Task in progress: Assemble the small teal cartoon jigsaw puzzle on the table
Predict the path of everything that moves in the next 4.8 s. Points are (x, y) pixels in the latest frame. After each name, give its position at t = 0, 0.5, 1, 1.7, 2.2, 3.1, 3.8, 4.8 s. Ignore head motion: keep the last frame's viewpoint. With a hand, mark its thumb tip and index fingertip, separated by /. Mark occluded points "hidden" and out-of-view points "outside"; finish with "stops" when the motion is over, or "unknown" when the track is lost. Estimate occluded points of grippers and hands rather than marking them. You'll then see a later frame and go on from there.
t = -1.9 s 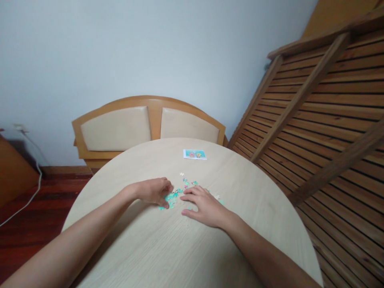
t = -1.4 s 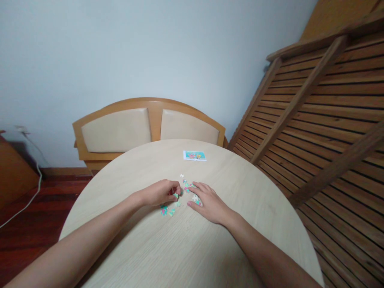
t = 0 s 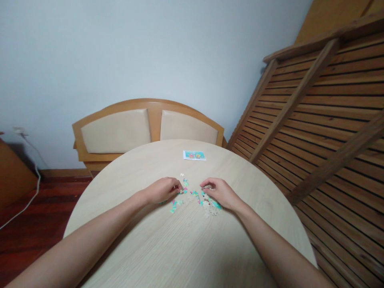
pile of small teal jigsaw pieces: (193, 197) (195, 196) (192, 195) (194, 193) (190, 197) (182, 197) (161, 176) (153, 168)
left hand: (179, 191)/(182, 193) (191, 207)/(192, 184) (190, 188)/(191, 179) (191, 195)/(191, 190) (181, 171)/(184, 179) (176, 167)/(184, 170) (156, 159)/(158, 162) (150, 154)/(155, 158)
right hand: (203, 190)/(200, 188) (202, 216)/(203, 185) (186, 206)/(190, 185) (195, 187)/(196, 190) (196, 185)/(193, 187) (176, 213)/(185, 182) (159, 166)/(158, 163) (147, 177)/(153, 160)

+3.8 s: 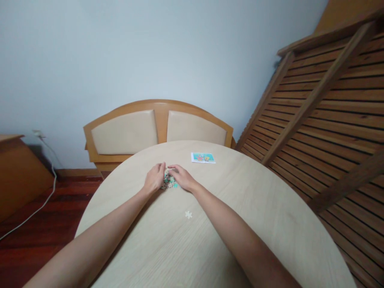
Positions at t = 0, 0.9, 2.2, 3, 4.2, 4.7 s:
pile of small teal jigsaw pieces: (169, 182) (161, 173) (167, 178) (169, 176) (205, 204) (208, 203)
left hand: (164, 163)/(166, 166) (158, 158)/(163, 162) (206, 196)/(208, 186) (183, 177)/(179, 173) (199, 196)/(201, 187) (200, 195)/(203, 196)
right hand: (168, 172)/(166, 168) (155, 183)/(161, 164) (208, 197)/(206, 184) (208, 197)/(207, 184) (211, 200)/(207, 196) (216, 190)/(216, 193)

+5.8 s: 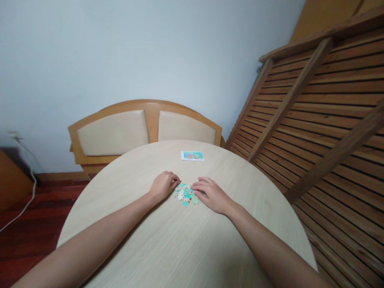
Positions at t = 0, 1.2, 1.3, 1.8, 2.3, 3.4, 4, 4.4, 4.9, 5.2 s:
left hand: (178, 182)/(179, 184) (176, 181)/(176, 183) (174, 180)/(174, 183) (183, 188)/(183, 187) (182, 186)/(182, 188) (185, 196)/(184, 193) (183, 197)/(183, 196) (183, 195)/(183, 194) (169, 187)/(174, 186) (169, 192)/(174, 191)
right hand: (195, 193)/(190, 190) (199, 187)/(195, 182) (197, 191)/(194, 186) (196, 190)/(195, 192) (208, 182)/(208, 185) (205, 196)/(203, 193) (206, 196)/(204, 194) (205, 192)/(205, 195) (203, 199)/(202, 195) (203, 200)/(202, 197)

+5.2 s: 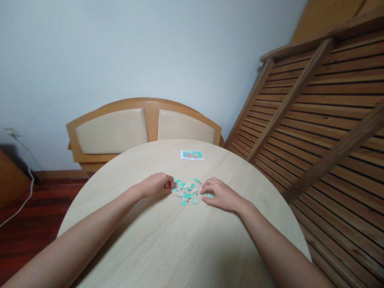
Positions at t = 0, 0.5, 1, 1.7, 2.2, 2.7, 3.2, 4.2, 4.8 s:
left hand: (168, 190)/(173, 190) (175, 195)/(176, 191) (170, 193)/(172, 197) (180, 197)/(177, 194) (178, 195)/(177, 194) (176, 195)/(177, 194) (176, 191)/(177, 192) (180, 194)/(181, 193) (182, 190)/(182, 192)
right hand: (202, 199)/(200, 196) (202, 199)/(202, 198) (206, 192)/(205, 197) (196, 200)/(193, 196) (196, 204)/(195, 200) (196, 201)/(195, 201) (197, 198)/(197, 200) (196, 195)/(193, 192) (198, 189)/(197, 191)

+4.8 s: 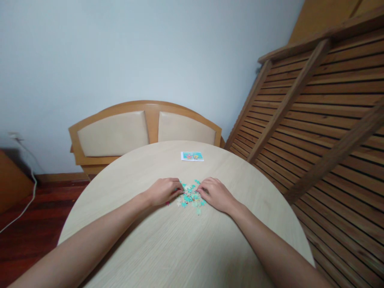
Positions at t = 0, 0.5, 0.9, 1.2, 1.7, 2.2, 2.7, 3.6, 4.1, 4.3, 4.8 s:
left hand: (183, 191)/(182, 194) (174, 184)/(176, 186) (183, 187)/(183, 185) (190, 190)/(188, 194) (191, 194)/(188, 197) (166, 178)/(167, 180) (168, 182)/(166, 186) (179, 190)/(178, 190) stops
right hand: (199, 190)/(198, 192) (200, 187)/(202, 190) (197, 187)/(197, 190) (194, 190)/(194, 191) (195, 189)/(196, 191) (201, 185)/(203, 189) (199, 195)/(199, 195) (197, 192)/(197, 191) (191, 198)/(188, 197) (191, 197)/(190, 197) (197, 189)/(197, 192)

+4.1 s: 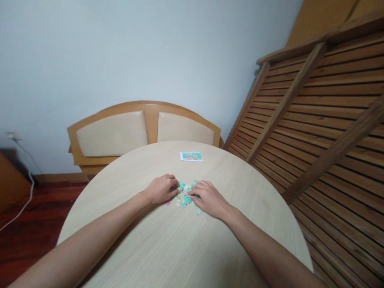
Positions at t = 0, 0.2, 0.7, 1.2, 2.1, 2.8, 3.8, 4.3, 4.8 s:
left hand: (179, 191)/(178, 190) (179, 191)/(177, 191) (179, 189)/(178, 190) (178, 185)/(176, 189) (186, 192)/(189, 193) (185, 195)/(185, 196) (178, 208)/(179, 204) (177, 209)/(178, 202) (177, 209)/(176, 203)
right hand: (190, 198)/(188, 196) (190, 196)/(189, 197) (196, 189)/(196, 192) (191, 196)/(187, 189) (190, 197)/(186, 193) (193, 195)/(190, 191) (192, 196)/(188, 189) (191, 202)/(188, 200) (196, 200)/(195, 202)

